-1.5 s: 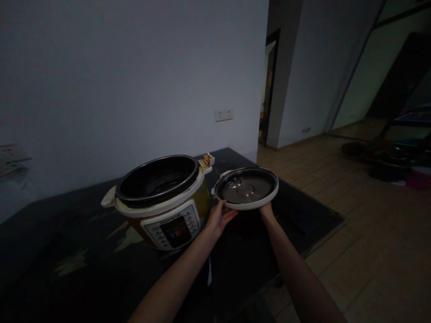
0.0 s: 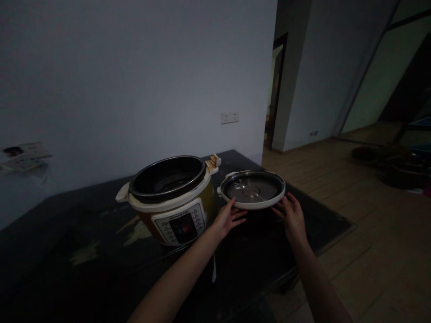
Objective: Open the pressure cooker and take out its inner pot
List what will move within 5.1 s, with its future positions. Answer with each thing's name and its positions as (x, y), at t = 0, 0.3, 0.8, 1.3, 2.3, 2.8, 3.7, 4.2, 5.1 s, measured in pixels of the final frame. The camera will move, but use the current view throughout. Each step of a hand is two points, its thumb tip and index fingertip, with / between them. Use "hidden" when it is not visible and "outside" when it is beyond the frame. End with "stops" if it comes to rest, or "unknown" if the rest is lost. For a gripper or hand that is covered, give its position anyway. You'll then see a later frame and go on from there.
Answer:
dark metal inner pot: (168, 179) (168, 179) (168, 179) (168, 179) (172, 177) (170, 175) (96, 130) hidden outside
left hand: (234, 198)/(237, 201) (235, 208)/(239, 211) (236, 257)/(248, 251) (107, 167)/(117, 164) (142, 180)/(140, 177) (137, 179)/(136, 175) outside unknown
right hand: (283, 197)/(286, 193) (289, 200)/(294, 195) (297, 203)/(301, 196) (205, 160)/(203, 159) (198, 165)/(201, 160) (200, 162)/(201, 156) (174, 102)/(173, 97) (83, 221)/(102, 193) (114, 308)/(135, 255)

